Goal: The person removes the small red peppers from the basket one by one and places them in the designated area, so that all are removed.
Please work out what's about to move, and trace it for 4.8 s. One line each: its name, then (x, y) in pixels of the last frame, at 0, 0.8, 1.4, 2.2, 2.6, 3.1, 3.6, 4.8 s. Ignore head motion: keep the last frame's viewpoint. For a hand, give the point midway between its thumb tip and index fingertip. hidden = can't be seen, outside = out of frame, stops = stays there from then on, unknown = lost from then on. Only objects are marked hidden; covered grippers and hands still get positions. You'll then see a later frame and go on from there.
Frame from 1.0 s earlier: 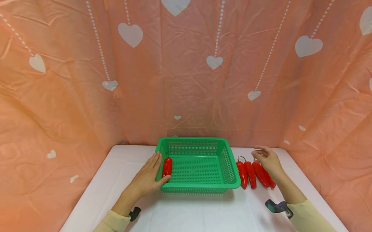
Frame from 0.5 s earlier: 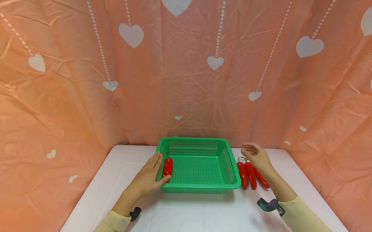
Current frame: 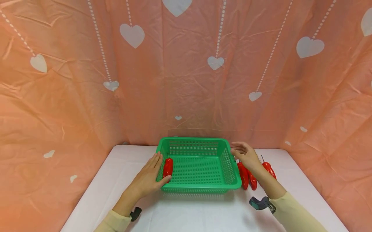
right hand: (229, 147) (211, 149) (201, 151) (187, 154) (181, 155) (175, 156) (172, 157) (168, 162)

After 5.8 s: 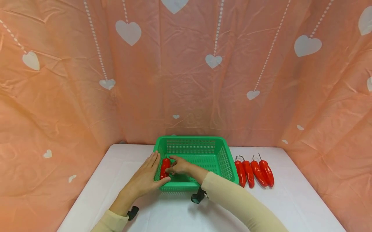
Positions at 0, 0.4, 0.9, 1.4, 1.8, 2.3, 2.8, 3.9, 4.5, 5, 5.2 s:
small red pepper: (165, 169) (165, 170) (165, 170) (165, 169) (167, 166) (171, 159) (177, 154) (206, 148) (226, 149) (244, 149) (250, 150)
right hand: (165, 164) (164, 166) (164, 167) (163, 166) (164, 161) (169, 152) (176, 146) (206, 140) (227, 139) (245, 141) (251, 144)

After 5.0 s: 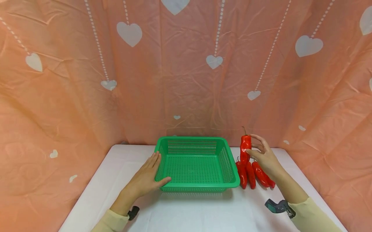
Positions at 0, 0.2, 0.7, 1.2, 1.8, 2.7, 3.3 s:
small red pepper: (245, 150) (251, 151) (264, 158) (274, 166) (276, 170) (278, 173) hidden
right hand: (246, 141) (252, 144) (265, 153) (275, 159) (278, 163) (277, 168) unknown

